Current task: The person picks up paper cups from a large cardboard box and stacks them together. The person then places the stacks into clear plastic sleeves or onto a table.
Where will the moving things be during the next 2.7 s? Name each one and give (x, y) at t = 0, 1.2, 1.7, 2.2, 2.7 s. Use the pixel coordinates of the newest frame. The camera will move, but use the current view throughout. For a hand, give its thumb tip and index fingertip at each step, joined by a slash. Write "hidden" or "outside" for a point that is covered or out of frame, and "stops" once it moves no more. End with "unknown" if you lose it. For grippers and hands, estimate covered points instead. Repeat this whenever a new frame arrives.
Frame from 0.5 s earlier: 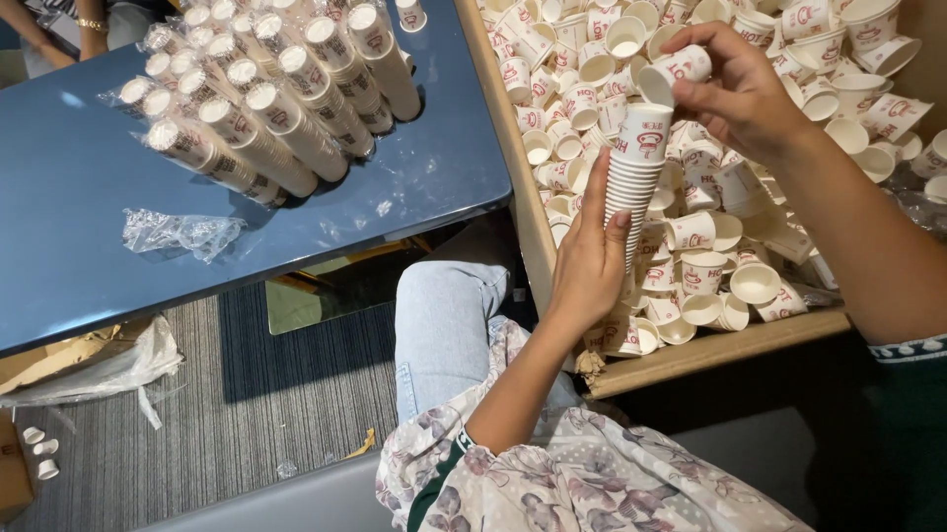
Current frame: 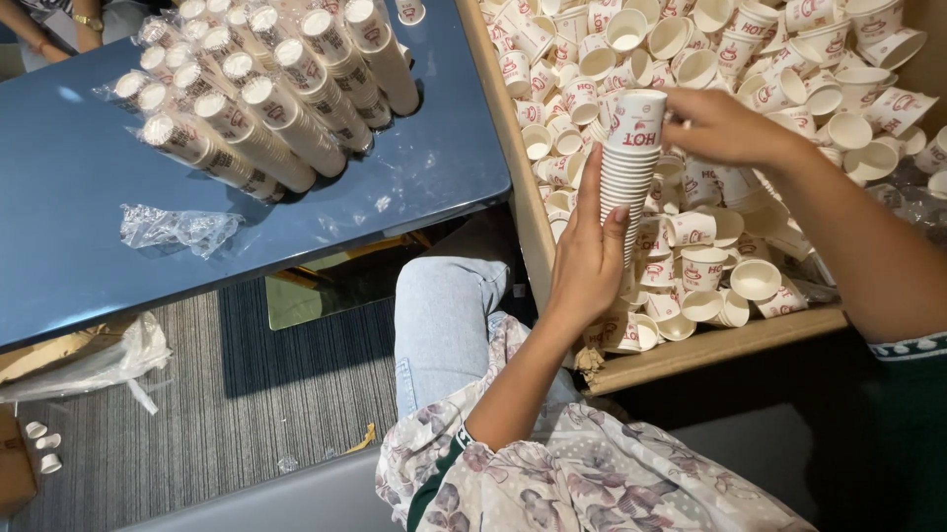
stack of white paper cups: (624, 180) (655, 179) (580, 146) (447, 141) (425, 133)
left hand: (620, 205)/(594, 146) (643, 220)/(622, 159) (582, 202)/(542, 147) (460, 178)/(424, 147) (457, 161)/(408, 139)
right hand: (655, 139)/(638, 123) (718, 122)/(662, 126) (724, 57)/(730, 14) (807, 26)/(816, 4) unknown

